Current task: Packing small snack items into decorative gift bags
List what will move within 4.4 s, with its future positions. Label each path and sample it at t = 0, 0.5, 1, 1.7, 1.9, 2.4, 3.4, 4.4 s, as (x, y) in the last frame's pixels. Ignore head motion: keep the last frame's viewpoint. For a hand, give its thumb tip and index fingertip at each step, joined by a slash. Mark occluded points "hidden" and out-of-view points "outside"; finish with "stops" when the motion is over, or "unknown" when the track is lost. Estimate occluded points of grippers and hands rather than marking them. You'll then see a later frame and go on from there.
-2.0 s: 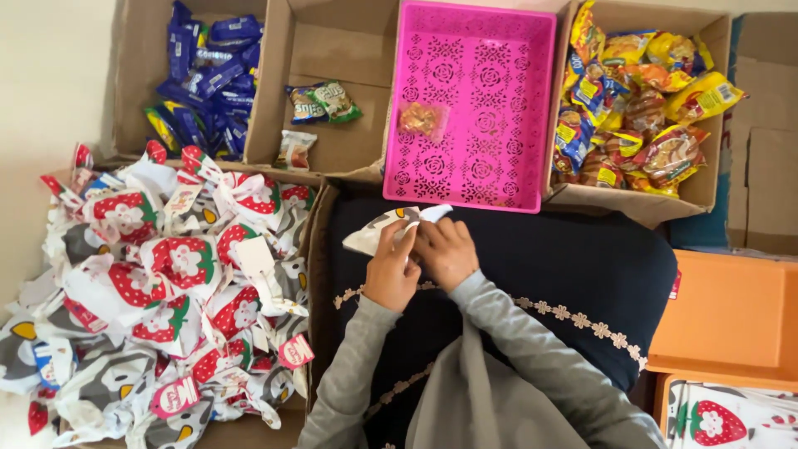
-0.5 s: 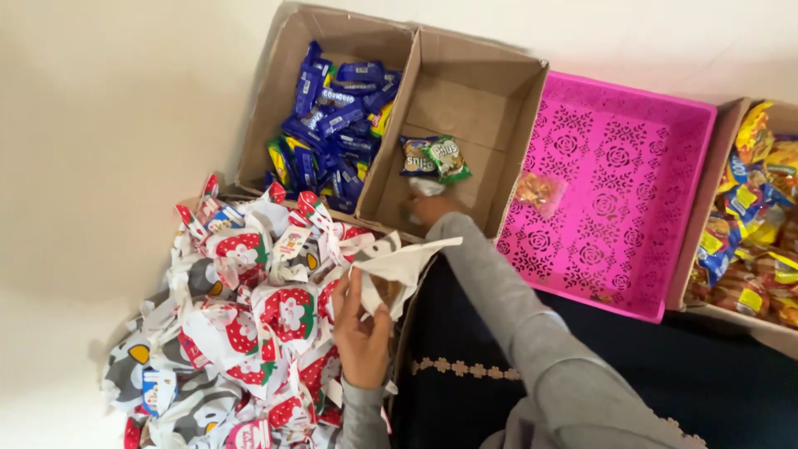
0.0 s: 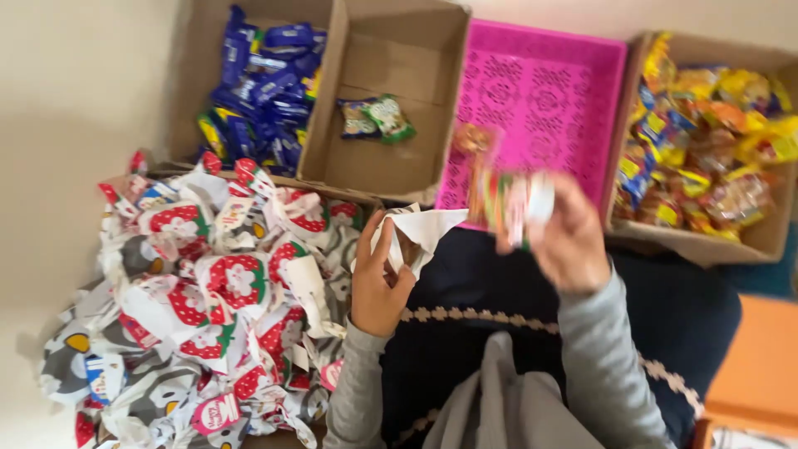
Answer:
penguin print gift bag: (411, 239) (437, 280) (438, 279) (450, 271) (441, 261) (411, 245) (346, 159) (535, 309)
white and orange snack packet: (514, 207) (463, 296) hidden hidden hidden hidden hidden hidden
left hand: (402, 266)/(382, 215) (451, 312)/(443, 263) (435, 289)/(421, 256) (443, 275)/(442, 263) (443, 288)/(440, 275) (398, 275)/(404, 251) (299, 150)/(288, 140) (509, 306)/(498, 270)
right hand: (526, 230)/(539, 180) (454, 299)/(455, 296) (463, 287)/(454, 270) (480, 295)/(480, 281) (448, 291)/(449, 291) (456, 249)/(443, 243) (362, 159)/(358, 140) (510, 320)/(508, 310)

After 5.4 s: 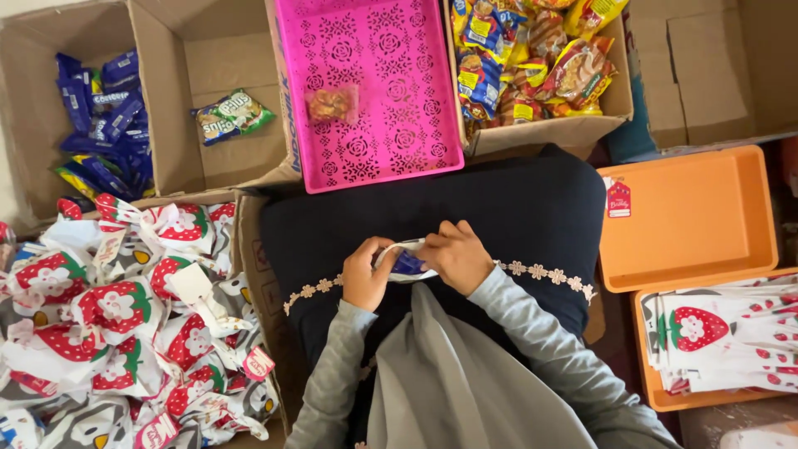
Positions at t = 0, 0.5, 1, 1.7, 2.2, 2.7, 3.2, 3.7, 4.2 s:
penguin print gift bag: (407, 261) (395, 249) (402, 247) (467, 321) (490, 316) (535, 296) (544, 292) (466, 260) (453, 271)
red birthday gift tag: (618, 200) (618, 200) (618, 200) (618, 200) (635, 194) (614, 208) (588, 251) (463, 233) (472, 242)
left hand: (395, 248)/(394, 245) (374, 273)/(344, 239) (393, 256)/(383, 218) (482, 315)/(476, 296) (498, 299)/(505, 296) (544, 265)/(539, 264) (552, 271)/(538, 273) (456, 254)/(457, 249) (450, 264)/(442, 262)
right hand: (413, 264)/(420, 259) (392, 256)/(401, 236) (402, 253)/(402, 240) (451, 237)/(448, 240) (648, 197)/(643, 194) (603, 207)/(611, 207) (594, 233)/(581, 221) (500, 226)/(497, 218) (475, 208)/(469, 202)

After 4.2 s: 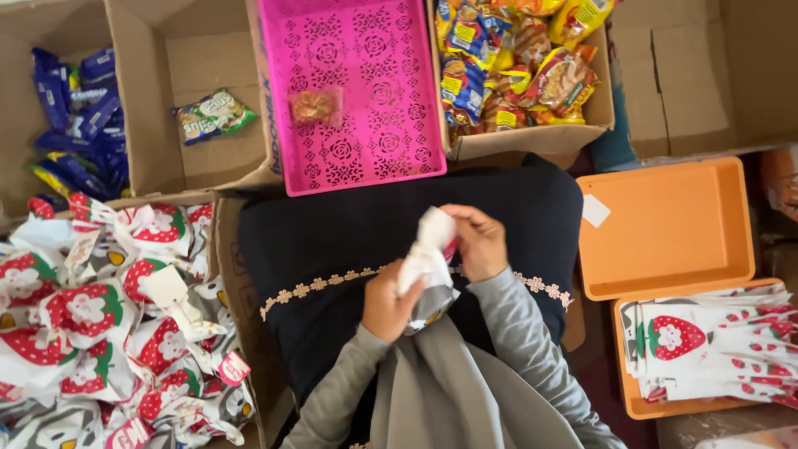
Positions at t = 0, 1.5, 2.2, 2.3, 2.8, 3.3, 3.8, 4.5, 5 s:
penguin print gift bag: (428, 281) (380, 305) (384, 299) (386, 298) (378, 295) (373, 292) (367, 278) (336, 290) (327, 313)
red birthday gift tag: (449, 251) (419, 309) (412, 291) (410, 290) (404, 284) (398, 278) (376, 297) (364, 308) (354, 326)
left hand: (424, 274)/(416, 272) (395, 282)/(392, 269) (390, 283)/(389, 279) (387, 280)/(386, 278) (379, 274)/(379, 275) (367, 275)/(367, 285) (358, 278)/(364, 290) (347, 297)/(342, 279) (330, 312)/(321, 309)
right hand: (453, 217)/(447, 211) (390, 283)/(388, 279) (388, 280)/(390, 267) (391, 270)/(394, 257) (384, 266)/(380, 263) (390, 246)/(380, 244) (387, 240)/(383, 233) (345, 272)/(337, 271) (348, 293)/(335, 295)

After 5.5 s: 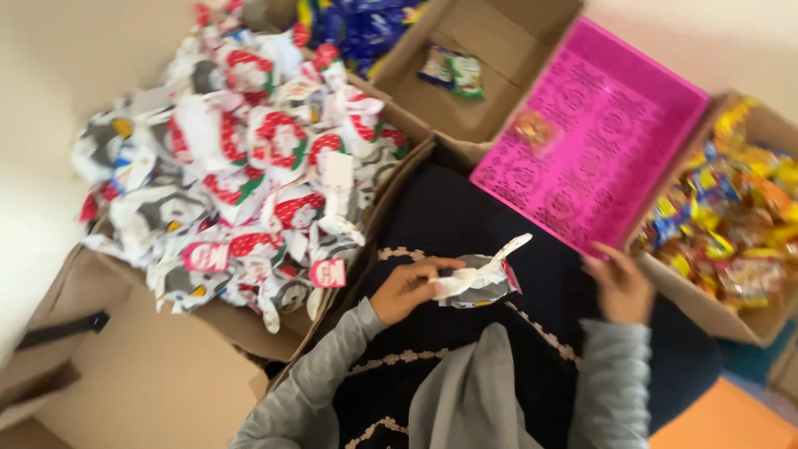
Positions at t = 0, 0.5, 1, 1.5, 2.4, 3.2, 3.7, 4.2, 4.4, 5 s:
penguin print gift bag: (476, 282) (194, 187) (195, 158) (185, 172) stops
red birthday gift tag: (511, 277) (334, 199) (175, 129) (179, 137) stops
strawberry print gift bag: hidden hidden hidden hidden outside outside (697, 343) (586, 278) (572, 250) (505, 240)
left hand: (441, 287)/(432, 295) (117, 220)/(103, 205) (187, 148)/(139, 130) (422, 200)/(390, 161) (472, 227)/(470, 207) (582, 309)/(597, 283) (647, 296)/(666, 289) (559, 286)/(585, 281) (530, 261)/(538, 249) (467, 200)/(478, 207)
right hand: (584, 258)/(595, 243) (621, 277)/(627, 271) (609, 284)/(613, 280) (713, 315)/(720, 307) outside outside (683, 365)/(670, 358) (560, 289)/(562, 284) (561, 269)/(566, 259) (541, 259)/(549, 255)

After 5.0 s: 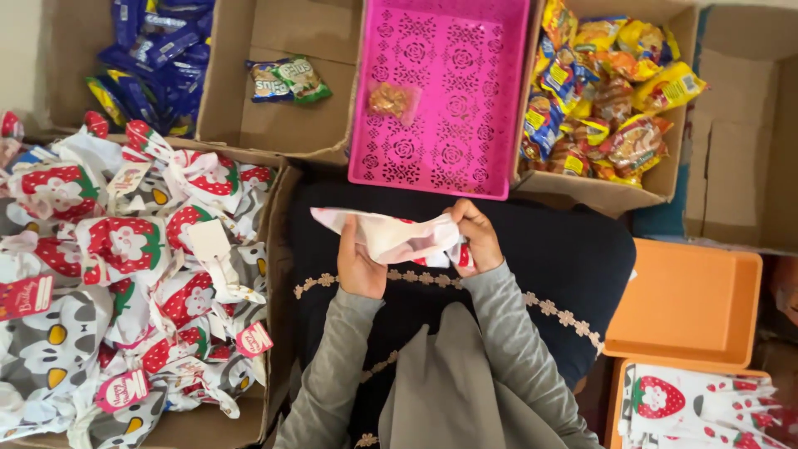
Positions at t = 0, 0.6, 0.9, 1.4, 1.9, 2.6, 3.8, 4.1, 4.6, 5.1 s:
strawberry print gift bag: (397, 236) (307, 208) (303, 206) (301, 240) (307, 250) (224, 208) (304, 235) (320, 238) (308, 218) (253, 104)
clear packet of golden snacks: (393, 100) (391, 101) (390, 126) (348, 208) (295, 205) (222, 201) hidden hidden hidden hidden
green Pilus snack packet: (303, 80) (303, 80) (303, 80) (303, 80) (303, 80) (303, 80) (322, 230) (326, 232) (332, 236) (286, 126)
left hand: (348, 213)/(365, 211) (284, 211)/(282, 204) (281, 213)/(278, 205) (295, 234)/(294, 230) (303, 250)/(311, 266) (189, 226)/(196, 224) (280, 229)/(293, 235) (330, 258)/(342, 251) (304, 212)/(307, 199) (222, 113)/(217, 98)
right hand: (451, 226)/(455, 220) (409, 117)/(406, 112) (401, 137)/(401, 117) (345, 220)/(346, 199) (328, 236)/(329, 236) (306, 110)/(304, 93) (333, 233)/(322, 230) (337, 250)/(337, 241) (323, 220)/(331, 210) (288, 114)/(287, 98)

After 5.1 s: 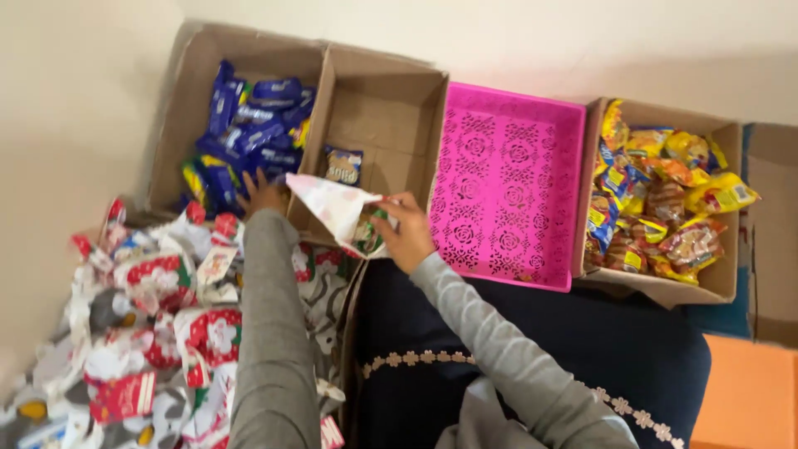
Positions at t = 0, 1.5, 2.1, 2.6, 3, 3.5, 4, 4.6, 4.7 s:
strawberry print gift bag: (342, 210) outside outside outside outside outside outside outside outside
green Pilus snack packet: (369, 229) hidden hidden outside outside hidden hidden hidden hidden
left hand: (284, 193)/(279, 178) outside outside outside outside outside outside outside outside
right hand: (372, 219)/(373, 204) outside outside outside outside outside outside outside outside

